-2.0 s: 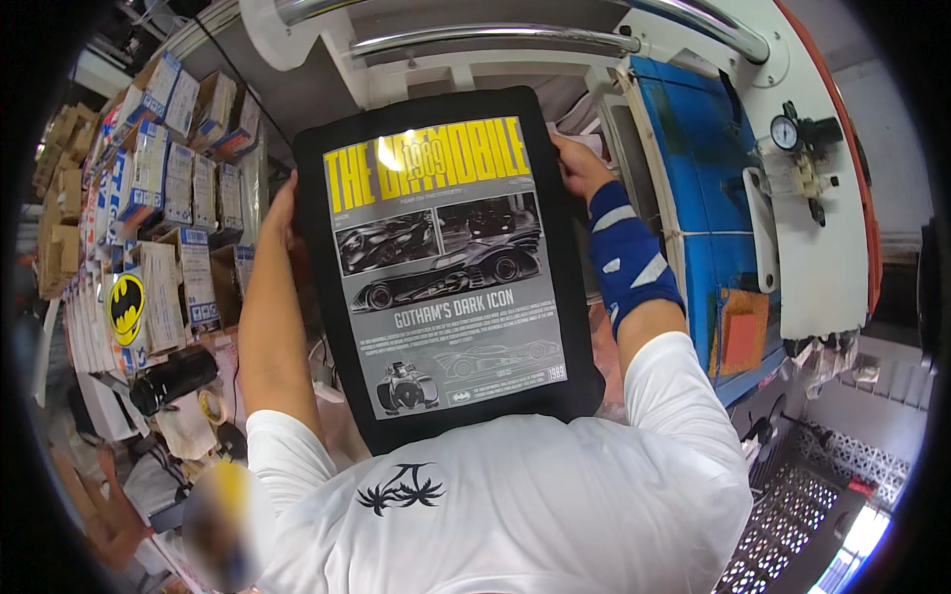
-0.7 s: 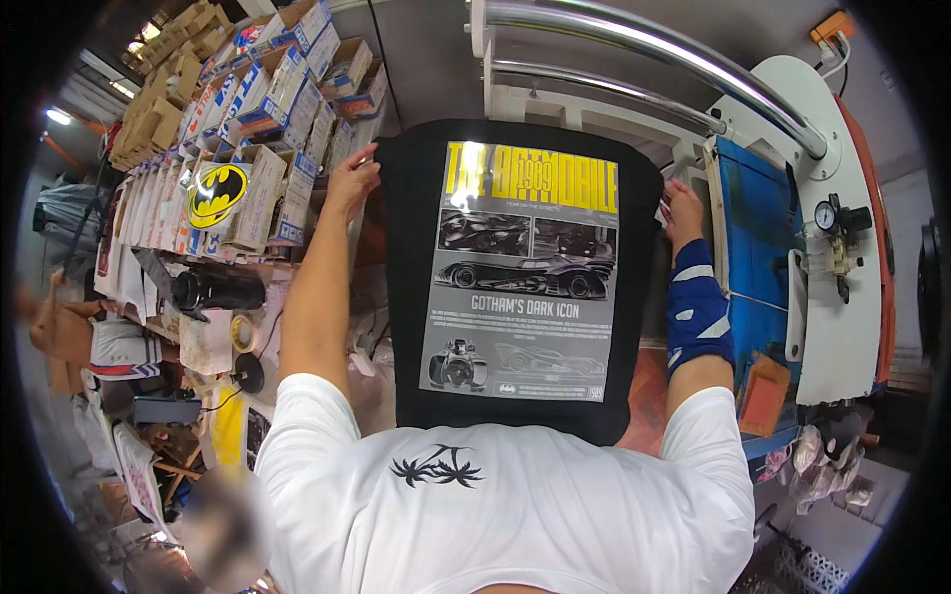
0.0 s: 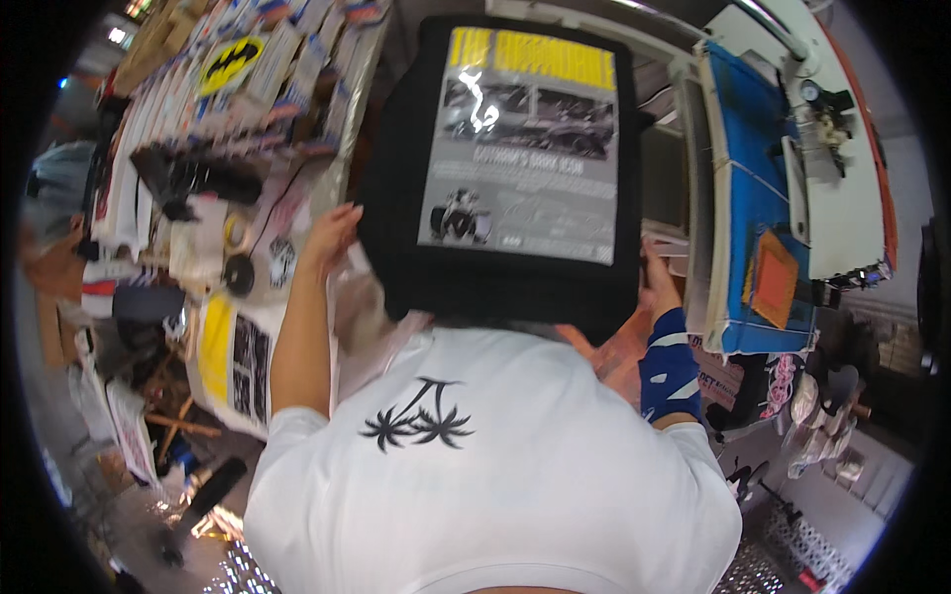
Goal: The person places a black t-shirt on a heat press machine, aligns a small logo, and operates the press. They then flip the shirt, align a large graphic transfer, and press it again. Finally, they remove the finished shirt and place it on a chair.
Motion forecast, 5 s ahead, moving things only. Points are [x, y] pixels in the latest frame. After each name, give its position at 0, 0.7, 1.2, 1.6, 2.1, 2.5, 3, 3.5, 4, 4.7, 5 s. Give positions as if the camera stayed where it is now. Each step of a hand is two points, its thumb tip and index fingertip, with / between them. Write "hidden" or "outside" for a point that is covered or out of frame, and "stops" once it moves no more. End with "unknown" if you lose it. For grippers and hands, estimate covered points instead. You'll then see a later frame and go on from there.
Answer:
black t-shirt with Batmobile graphic: [519, 166] [528, 169] [528, 169] [503, 294] stops
heat press head with blue platen: [788, 186] [788, 186] [788, 186] [791, 197] [740, 164] [636, 126] [548, 114] [544, 115] [527, 58] [544, 59] [539, 84]
left hand: [357, 210]/[361, 206] [342, 211]/[346, 196] [427, 255]/[426, 232] [432, 254]/[432, 233] [451, 253]/[444, 224] [380, 270]/[372, 262] [432, 420]/[430, 420] [495, 407]/[493, 409] [478, 458]/[474, 452] [558, 564]/[572, 570] [524, 571]/[539, 577]
right hand: [639, 242]/[627, 243] [673, 251]/[664, 246] [793, 295]/[801, 294] [809, 267]/[819, 276] [748, 253]/[768, 250] [629, 231]/[743, 199] [547, 195]/[663, 153] [556, 230]/[603, 181] [501, 191]/[515, 134] [542, 184]/[537, 106] [522, 209]/[532, 147]

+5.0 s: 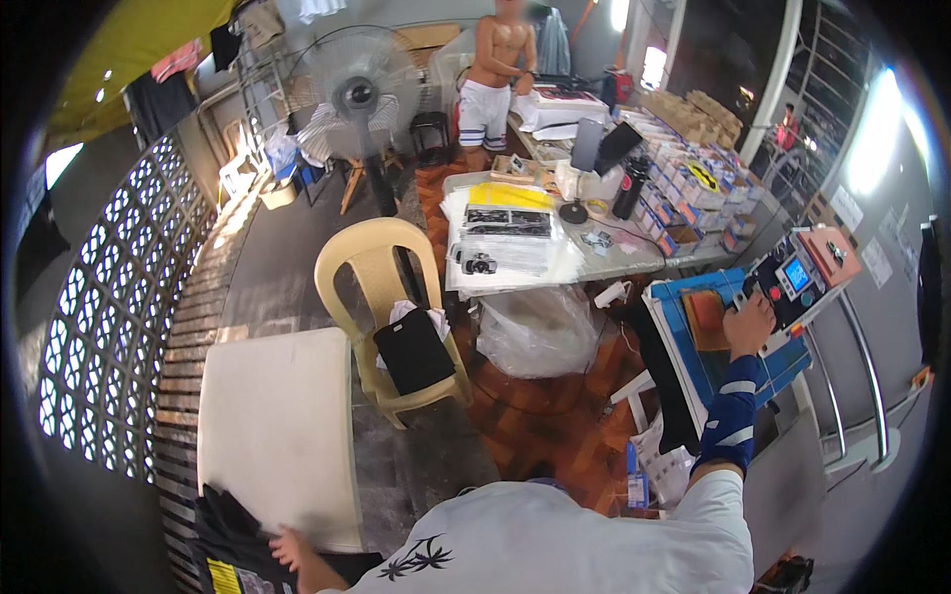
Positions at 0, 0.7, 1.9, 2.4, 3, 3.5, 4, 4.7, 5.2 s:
heat press head with blue platen: [761, 312] [768, 306] [761, 276] [774, 275] [781, 295] [777, 310] [778, 314] [788, 331] [771, 306]
left hand: [279, 525]/[268, 545] [512, 426]/[502, 418] [563, 360]/[559, 364] [538, 363]/[537, 365] [765, 331]/[770, 328] [837, 278]/[824, 237] [825, 281]/[815, 240] [846, 275]/[837, 233] [562, 328]/[558, 331]
right hand: [735, 310]/[758, 290] [731, 314]/[752, 294] [748, 292]/[755, 305] [738, 296]/[745, 311] [728, 302]/[737, 301] [730, 293]/[733, 294] [729, 292]/[733, 291] [727, 293]/[735, 285] [733, 301]/[743, 298]

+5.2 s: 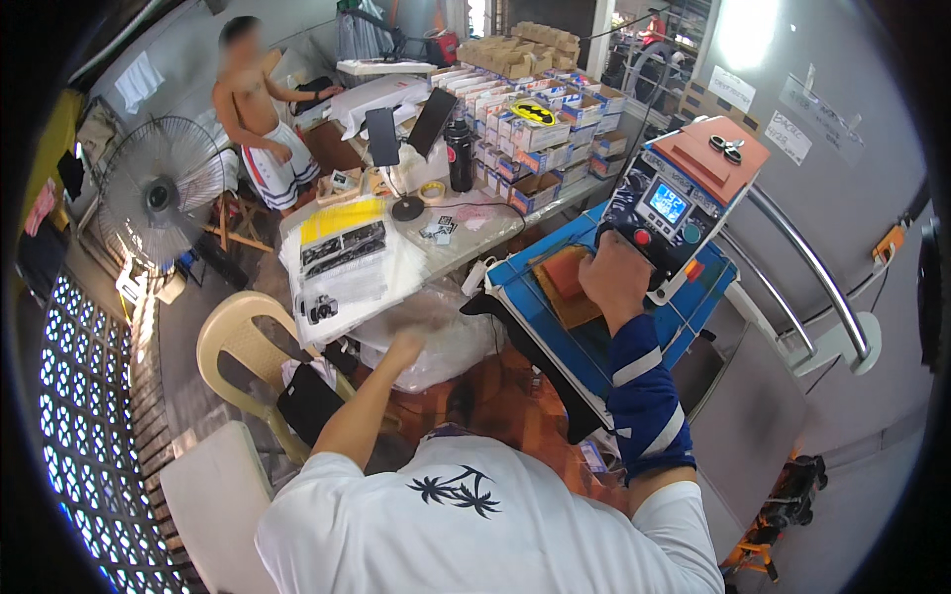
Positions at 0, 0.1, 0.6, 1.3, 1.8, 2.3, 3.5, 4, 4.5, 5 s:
black t-shirt with Batmobile graphic: [532, 364] [532, 364] [532, 364] [532, 364] [602, 288] [586, 280] [94, 455] [174, 534] [221, 543] [215, 533]
heat press head with blue platen: [649, 245] [646, 242] [648, 240] [696, 282] [777, 341] [788, 380] stops
left hand: [424, 340]/[424, 343] [379, 424]/[376, 422] [432, 387]/[431, 390] [430, 425]/[424, 428] [475, 295]/[491, 311] [429, 285]/[430, 287] unknown
right hand: [593, 257]/[608, 248] [589, 251]/[605, 242] [594, 254]/[610, 247] [680, 313]/[696, 334] [760, 390]/[766, 398] [678, 419]/[693, 423] [79, 194]/[88, 186] [223, 444]/[224, 442] [291, 472]/[297, 466] [263, 481]/[263, 481]

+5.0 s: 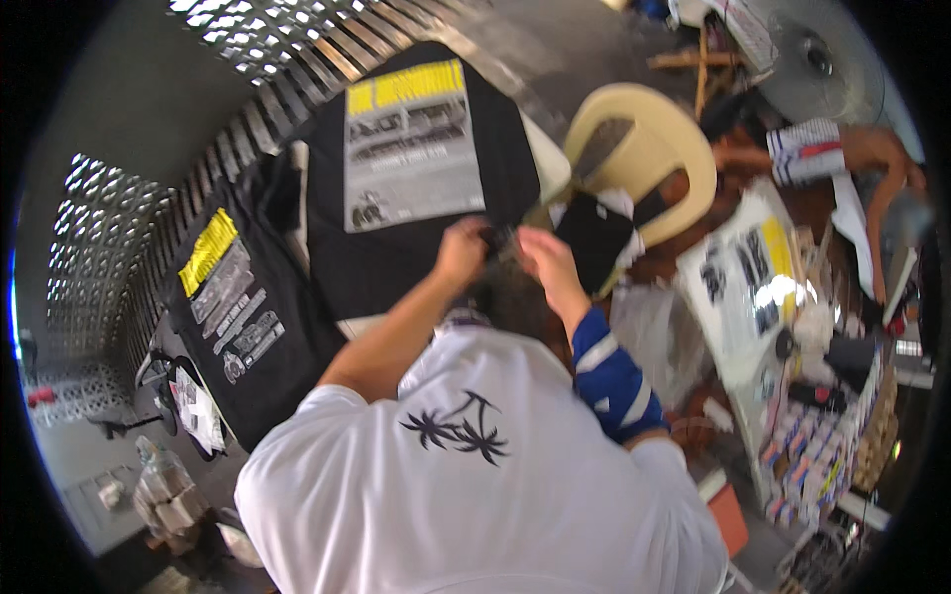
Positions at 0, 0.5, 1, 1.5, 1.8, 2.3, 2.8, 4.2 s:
black t-shirt with Batmobile graphic: [413, 166] [390, 157] [406, 149] [471, 163] stops
small clear backing film: hidden [462, 191] [554, 205] [640, 366] hidden hidden hidden hidden
plain black t-shirt: [594, 238] [594, 238] [594, 238] [594, 238] [594, 238] [590, 247] [634, 381] [601, 535]
left hand: [480, 243]/[491, 227] [430, 191]/[449, 198] [491, 233]/[475, 240] [478, 322]/[479, 314] [495, 298]/[491, 294] [553, 250]/[544, 245] [550, 340]/[575, 332] [654, 355]/[643, 354]
right hand: [524, 240]/[519, 231] [452, 210]/[466, 186] [568, 203]/[564, 208] [641, 371]/[643, 369] [618, 368]/[618, 365] [480, 478]/[480, 477] [661, 403]/[656, 393] [553, 529]/[557, 541]

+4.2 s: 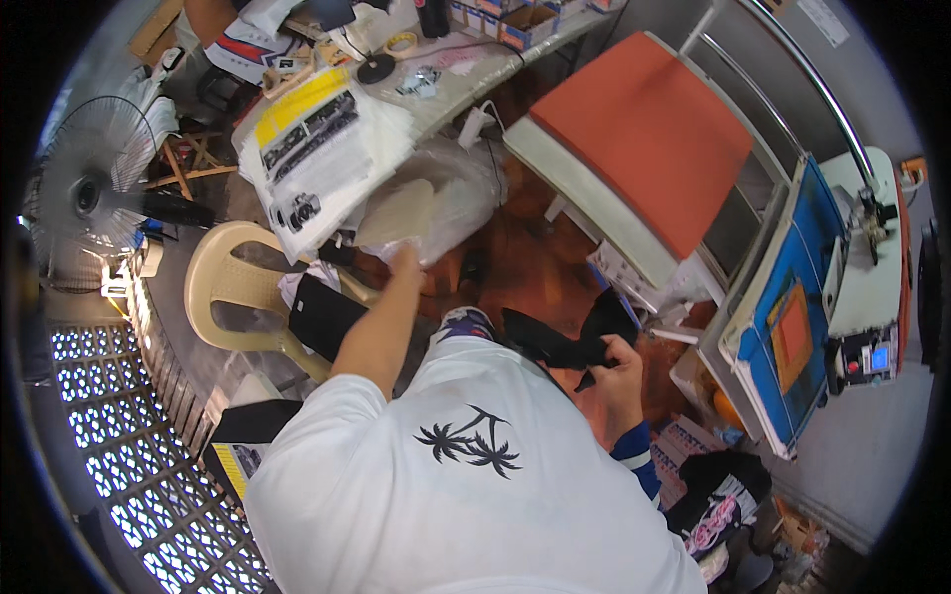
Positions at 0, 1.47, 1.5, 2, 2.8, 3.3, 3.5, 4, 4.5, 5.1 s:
plain black t-shirt: [572, 339] [617, 177] [633, 171] [623, 164] [633, 164] [620, 155] [624, 163] [616, 189] [625, 169] [625, 169]
small red square pad: [792, 325] [792, 325] [792, 325] [792, 325] [792, 325] [792, 325] [792, 325] [792, 325] [790, 330] [619, 97]
left hand: [413, 235]/[420, 242] [439, 108]/[448, 91] [433, 100]/[448, 84] [415, 73]/[410, 69] [541, 110]/[548, 137] [503, 65]/[517, 76] [482, 86]/[494, 94] [462, 122]/[465, 129] [497, 97]/[496, 99] [608, 89]/[612, 89]
right hand: [590, 368]/[607, 364] [733, 380]/[750, 379] [745, 388]/[760, 385] [730, 399]/[738, 382] [705, 250]/[680, 250] [722, 276]/[713, 279] [720, 285]/[709, 282] [684, 300]/[685, 311] [781, 331]/[793, 354] [644, 141]/[654, 133]

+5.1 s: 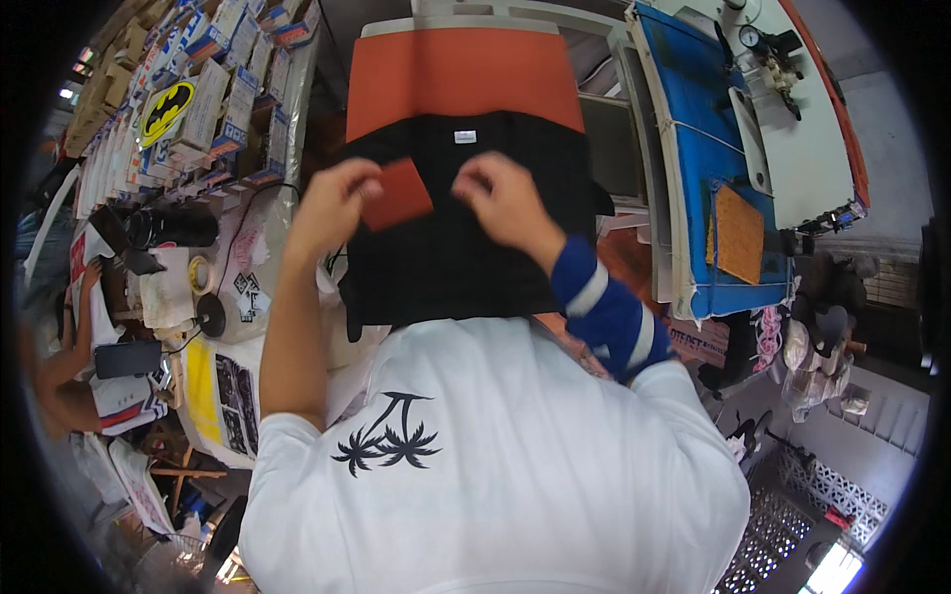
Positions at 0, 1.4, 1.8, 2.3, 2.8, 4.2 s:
plain black t-shirt: [464, 238] [469, 230] [470, 235] [453, 243] [429, 231] [429, 231]
left hand: [376, 187]/[379, 176] [441, 129]/[434, 121] [445, 178]/[441, 130] [420, 157]/[411, 121] [105, 190]/[103, 187] [164, 103]/[156, 139]
right hand: [462, 191]/[464, 168] [491, 126]/[485, 119] [491, 150]/[492, 129] [468, 155]/[475, 130] [476, 158]/[484, 135] [477, 158]/[485, 133]

